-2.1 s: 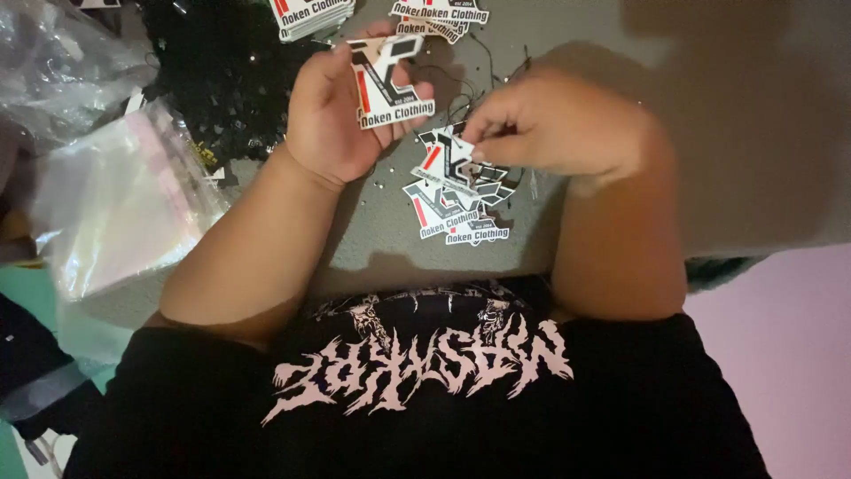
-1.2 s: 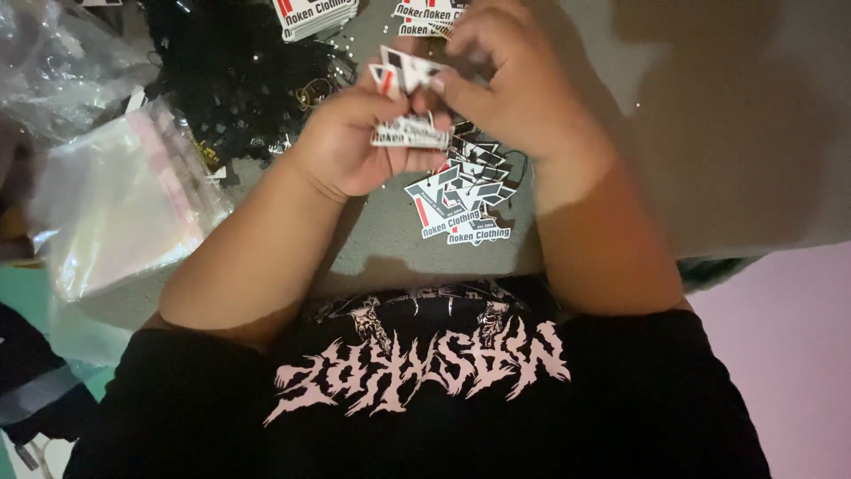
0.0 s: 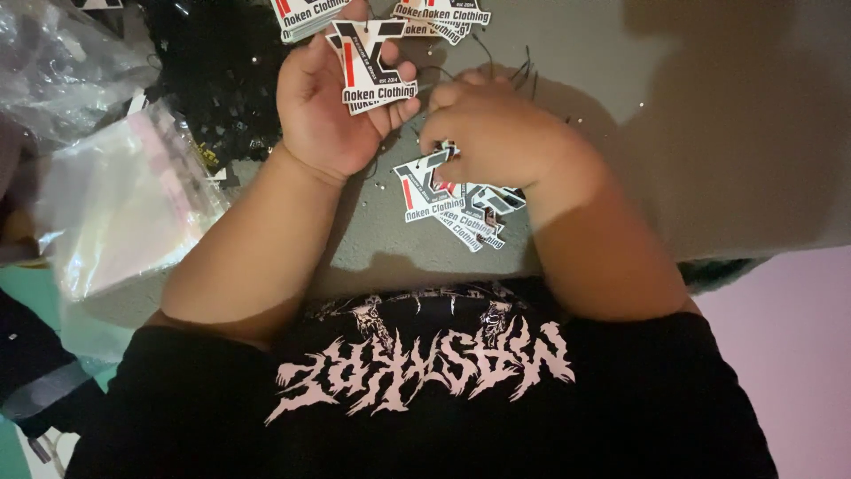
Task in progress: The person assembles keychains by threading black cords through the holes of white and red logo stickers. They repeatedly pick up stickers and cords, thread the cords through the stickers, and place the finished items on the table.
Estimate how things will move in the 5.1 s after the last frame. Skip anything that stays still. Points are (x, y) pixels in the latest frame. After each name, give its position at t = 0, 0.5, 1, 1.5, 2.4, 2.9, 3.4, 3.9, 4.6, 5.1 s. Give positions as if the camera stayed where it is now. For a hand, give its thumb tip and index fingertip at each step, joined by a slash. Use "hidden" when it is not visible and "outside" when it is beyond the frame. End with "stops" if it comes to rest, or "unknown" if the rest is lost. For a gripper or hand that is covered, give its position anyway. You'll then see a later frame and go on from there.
stack of logo tags: (376, 69) (379, 71) (410, 103) (383, 71) (422, 139) (399, 98) (370, 65) (391, 89) (379, 80) (367, 70)
white and red logo tag: (429, 186) (428, 170) (411, 101) (381, 72) hidden hidden hidden hidden hidden hidden
white and red logo tag: (479, 202) (479, 202) (479, 202) (468, 208) (419, 130) (387, 92) (361, 62) (380, 87) hidden hidden
white and red logo tag: hidden hidden hidden hidden (439, 190) (439, 190) (440, 188) (423, 128) (377, 80) (367, 70)
white and red logo tag: hidden hidden hidden hidden (469, 211) (469, 211) (469, 211) (469, 211) (469, 211) (470, 192)
left hand: (320, 43)/(362, 17) (334, 46)/(374, 14) (414, 109)/(419, 54) (390, 67)/(375, 16) (424, 138)/(450, 107) (414, 96)/(412, 52) (334, 20)/(363, 15) (365, 42)/(408, 53) (361, 38)/(385, 32) (334, 27)/(361, 36)
right hand: (439, 182)/(427, 156) (435, 157)/(424, 138) (433, 82)/(434, 66) (470, 194)/(489, 173) (441, 104)/(442, 104) (438, 58)/(438, 56) (459, 171)/(454, 158) (458, 106)/(455, 112) (446, 104)/(479, 99) (478, 157)/(484, 159)

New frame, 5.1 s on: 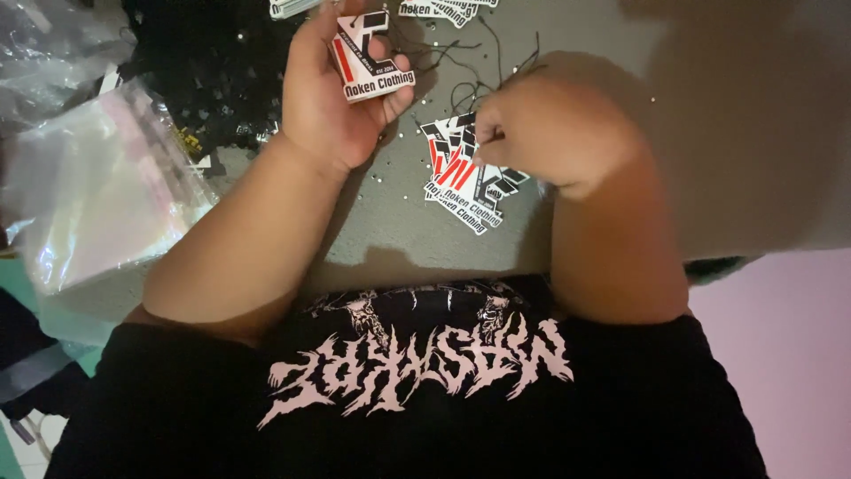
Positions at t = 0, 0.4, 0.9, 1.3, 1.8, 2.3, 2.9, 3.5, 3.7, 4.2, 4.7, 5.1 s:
stack of logo tags: (368, 57) (396, 79) (421, 131) (421, 139) (400, 102) (402, 99) (412, 99) (401, 90) (391, 91) (400, 98) (404, 94) (354, 46)
white and red logo tag: (370, 57) (396, 80) hidden hidden hidden hidden hidden hidden hidden hidden hidden hidden
white and red logo tag: (479, 193) (471, 162) (443, 132) (441, 145) (432, 121) (429, 112) (423, 101) (399, 94) (389, 94) (395, 100) (399, 96) (350, 46)
left hand: (333, 8)/(362, 19) (370, 22)/(410, 37) (442, 133)/(447, 97) (432, 143)/(453, 102) (416, 104)/(424, 58) (407, 110)/(422, 50) (421, 83)/(426, 48) (413, 91)/(409, 23) (389, 72)/(405, 20) (391, 63)/(418, 40) (397, 58)/(414, 35) (307, 8)/(327, 1)
right hand: (484, 153)/(489, 156) (474, 127)/(474, 132) (438, 82)/(455, 91) (445, 78)/(453, 79) (477, 86)/(454, 51) (446, 114)/(455, 111) (471, 85)/(470, 94) (429, 128)/(418, 73) (440, 106)/(434, 94) outside/(520, 26) outside/(535, 20) (474, 120)/(473, 63)

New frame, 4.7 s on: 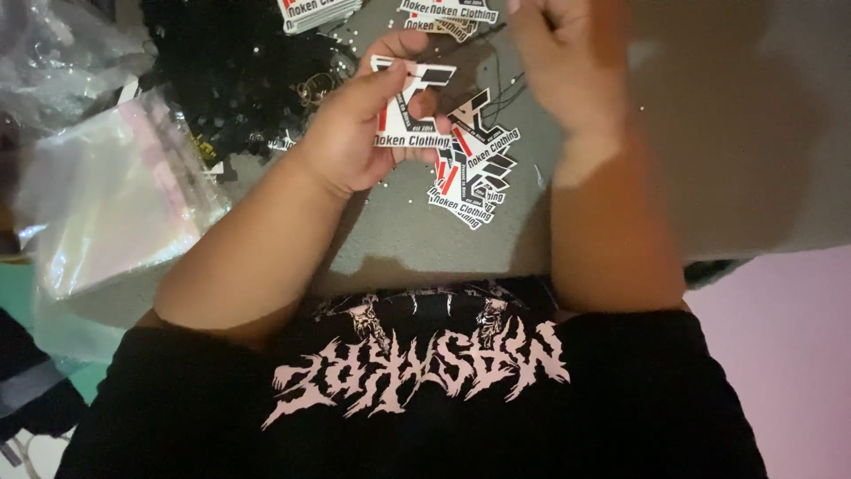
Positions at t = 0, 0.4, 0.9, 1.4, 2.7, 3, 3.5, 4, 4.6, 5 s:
stack of logo tags: (411, 102) (363, 57) (361, 60) (376, 69) (433, 121) (437, 144) (427, 105) (417, 86) (388, 65) (403, 81)
white and red logo tag: (411, 102) (363, 57) (361, 60) (376, 69) hidden hidden hidden hidden hidden hidden
white and red logo tag: (480, 132) (480, 132) (486, 146) (480, 151) (448, 112) (446, 137) (425, 97) (416, 87) hidden hidden
left hand: (406, 68)/(421, 48) (319, 22)/(339, 15) (315, 22)/(339, 17) (331, 23)/(358, 24) (439, 100)/(440, 46) (440, 129)/(468, 82) (428, 81)/(447, 70) (399, 52)/(416, 25) (362, 23)/(389, 36) (382, 35)/(410, 53)
right hand: outside/(535, 34) (477, 127)/(476, 74) (478, 145)/(473, 118) (479, 118)/(472, 113) (512, 30)/(509, 27) (476, 33)/(496, 16) (418, 164)/(413, 48) (419, 151)/(438, 19) (464, 254)/(495, 145) (473, 228)/(502, 156)

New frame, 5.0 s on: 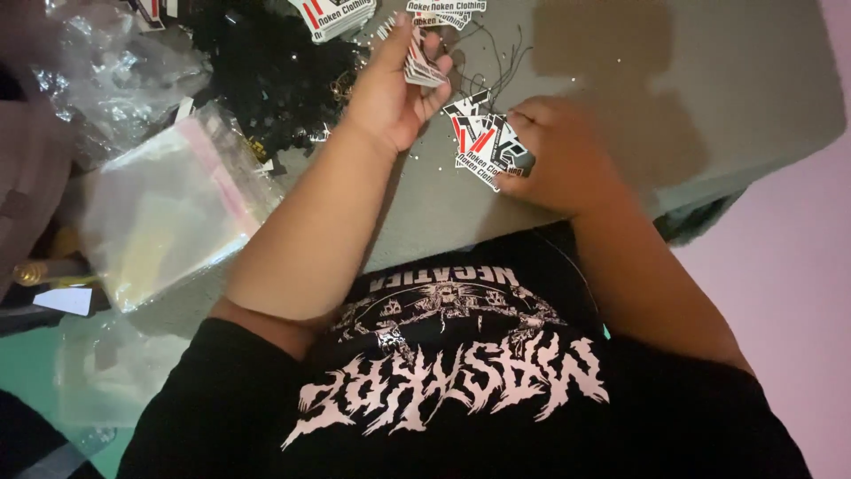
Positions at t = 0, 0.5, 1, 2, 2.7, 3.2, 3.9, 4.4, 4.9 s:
stack of logo tags: (422, 57) (428, 69) (428, 69) (450, 93) (424, 69) (421, 69) (437, 78) (459, 93) (442, 68)
white and red logo tag: (489, 152) (489, 131) (484, 120) (460, 95) (428, 68) (425, 69) (440, 78) hidden hidden
white and red logo tag: hidden hidden hidden hidden (490, 128) (489, 127) (500, 83) (472, 95) (449, 69)
left hand: (403, 18)/(422, 35) (425, 33)/(434, 43) (429, 32)/(432, 42) (474, 78)/(478, 65) (424, 35)/(431, 52) (424, 42)/(427, 51) (451, 45)/(445, 60) (480, 86)/(459, 62) (463, 82)/(440, 27)
right hand: (497, 180)/(510, 113) (497, 160)/(500, 95) (494, 149)/(500, 84) (451, 121)/(464, 59) (487, 170)/(508, 87) (500, 158)/(519, 100) (498, 129)/(530, 61) (475, 131)/(500, 64) (499, 174)/(526, 87)

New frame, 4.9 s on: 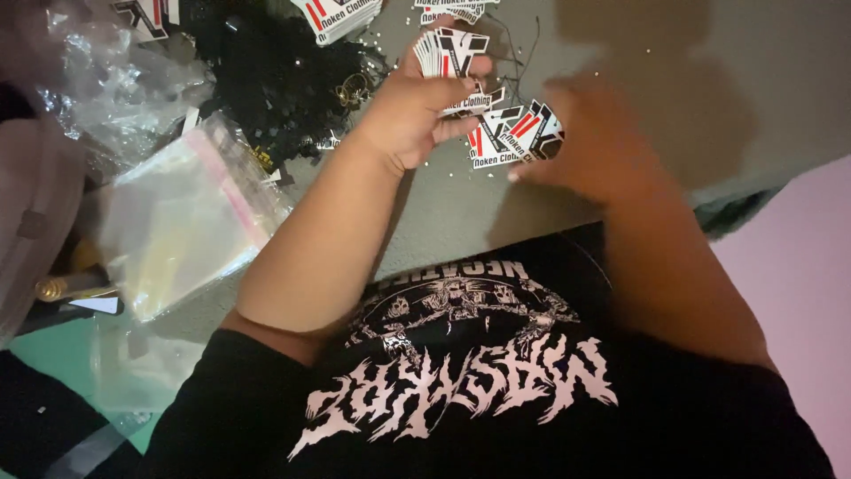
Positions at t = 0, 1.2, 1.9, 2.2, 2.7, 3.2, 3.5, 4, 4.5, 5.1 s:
stack of logo tags: (452, 71) (479, 106) (452, 84) (479, 109) (432, 67) (443, 67) (439, 67) (473, 94) (413, 51) (404, 48)
white and red logo tag: (535, 133) (488, 106) (453, 88) hidden hidden hidden hidden hidden hidden hidden
white and red logo tag: hidden (526, 126) (542, 120) (494, 112) (435, 65) (444, 66) (441, 68) hidden hidden hidden
white and red logo tag: (495, 141) (495, 141) (495, 141) (496, 139) (499, 136) (504, 137) (498, 133) (482, 98) (416, 48) (407, 45)
white and red logo tag: hidden hidden hidden hidden hidden hidden hidden hidden (487, 122) (497, 106)
left hand: (474, 87)/(450, 25) (496, 103)/(499, 82) (451, 51)/(456, 62) (494, 96)/(494, 88) (413, 31)/(436, 45) (426, 30)/(453, 47) (424, 33)/(449, 48) (491, 94)/(490, 76) (386, 21)/(411, 27) (373, 21)/(398, 25)
right hand: (514, 182)/(544, 87) (477, 157)/(520, 69) (527, 154)/(549, 99) (490, 152)/(507, 76) (500, 179)/(512, 86) (505, 175)/(513, 83) (503, 172)/(510, 101) (466, 132)/(495, 60) (496, 155)/(508, 108) (518, 136)/(521, 132)

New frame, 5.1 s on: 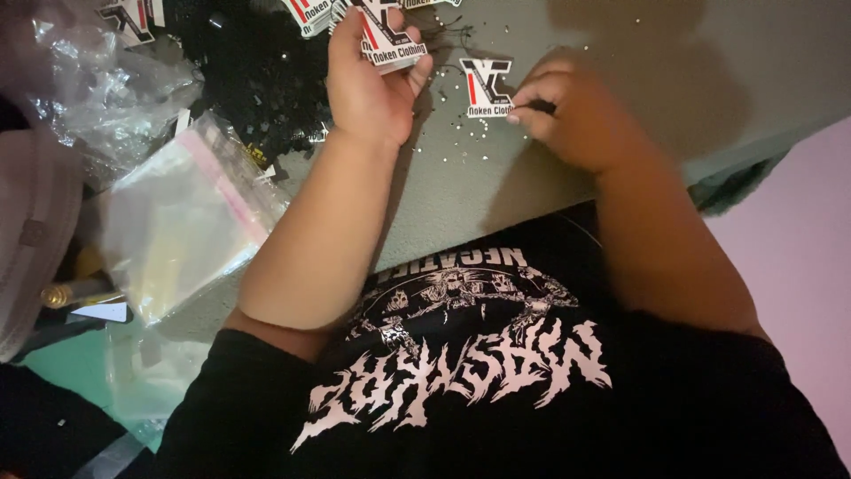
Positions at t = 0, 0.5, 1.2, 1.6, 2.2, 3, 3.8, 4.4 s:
stack of logo tags: (390, 35) (419, 40) (471, 73) (448, 54) (424, 41) (481, 132) (473, 108) (476, 142)
white and red logo tag: (392, 31) (422, 36) hidden hidden hidden hidden hidden hidden
white and red logo tag: (488, 88) (494, 96) (484, 73) (489, 58) hidden hidden hidden hidden
left hand: (357, 9)/(382, 11) (386, 10)/(426, 9) (475, 59)/(473, 36) (442, 34)/(449, 35) (407, 17)/(435, 18) (480, 125)/(494, 117) (458, 98)/(493, 108) (460, 139)/(507, 88)
right hand: (511, 117)/(514, 113) (513, 122)/(522, 113) (476, 134)/(511, 33) (521, 67)/(514, 50) (506, 92)/(535, 29) (511, 212)/(473, 62) (511, 131)/(505, 135) (493, 145)/(483, 105)

